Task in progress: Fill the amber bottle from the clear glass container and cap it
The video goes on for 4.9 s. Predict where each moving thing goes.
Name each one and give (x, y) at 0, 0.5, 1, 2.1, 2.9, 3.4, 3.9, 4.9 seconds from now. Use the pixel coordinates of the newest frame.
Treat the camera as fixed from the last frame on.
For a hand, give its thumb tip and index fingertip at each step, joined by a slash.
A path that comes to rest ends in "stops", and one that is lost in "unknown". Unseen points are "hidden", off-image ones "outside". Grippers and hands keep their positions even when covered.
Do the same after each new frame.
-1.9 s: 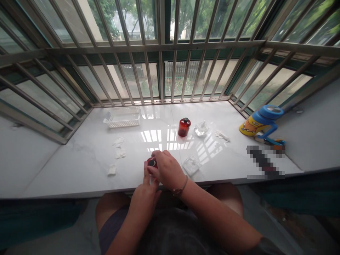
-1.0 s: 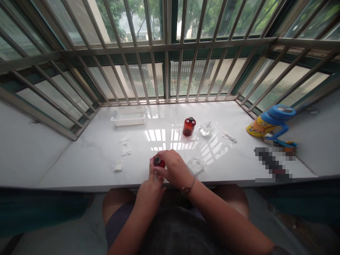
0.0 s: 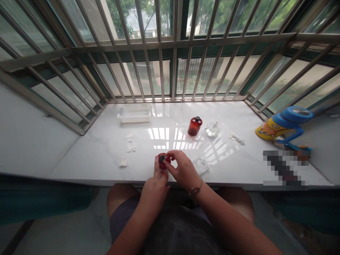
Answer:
amber bottle with black cap: (163, 161) (164, 161) (164, 161) (164, 161) (164, 161) (163, 162) (164, 157) (194, 138)
left hand: (164, 187)/(167, 168) (163, 186)/(168, 165) (164, 186)/(167, 168) (164, 186)/(167, 168) (164, 185)/(166, 168) (165, 178)/(165, 166) (173, 162)/(165, 151) (198, 144)/(192, 136)
right hand: (167, 161)/(166, 157) (167, 162)/(166, 156) (162, 163)/(164, 152) (164, 162)/(165, 150) (163, 162)/(159, 155) (173, 160)/(170, 153) (198, 166)/(201, 153) (238, 139)/(240, 136)

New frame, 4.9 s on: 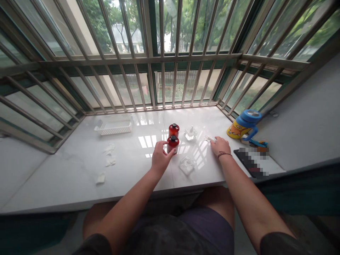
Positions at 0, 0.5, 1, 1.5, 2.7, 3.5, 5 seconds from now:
square clear glass container: (186, 166) (187, 165) (179, 176) (168, 191) (159, 195) (164, 198) (165, 199)
small white pump cap: (215, 146) (217, 148) (192, 169) (173, 186) (160, 190) (164, 194) (167, 194)
left hand: (175, 150)/(169, 143) (193, 173)/(185, 157) (183, 183)/(178, 167) (169, 200)/(165, 180) (157, 203)/(152, 185) (158, 206)/(157, 187) (160, 207)/(157, 187)
right hand: (213, 141)/(215, 138) (213, 148)/(215, 145) (190, 174)/(195, 164) (173, 191)/(175, 179) (161, 199)/(167, 175) (160, 199)/(165, 174) (161, 200)/(168, 183)

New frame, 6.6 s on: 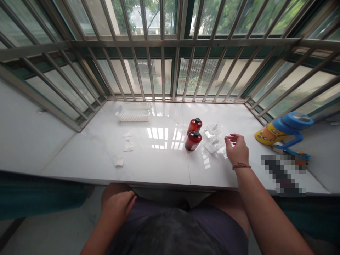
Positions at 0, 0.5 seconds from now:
left hand: (134, 196)/(134, 201) (146, 198)/(146, 203)

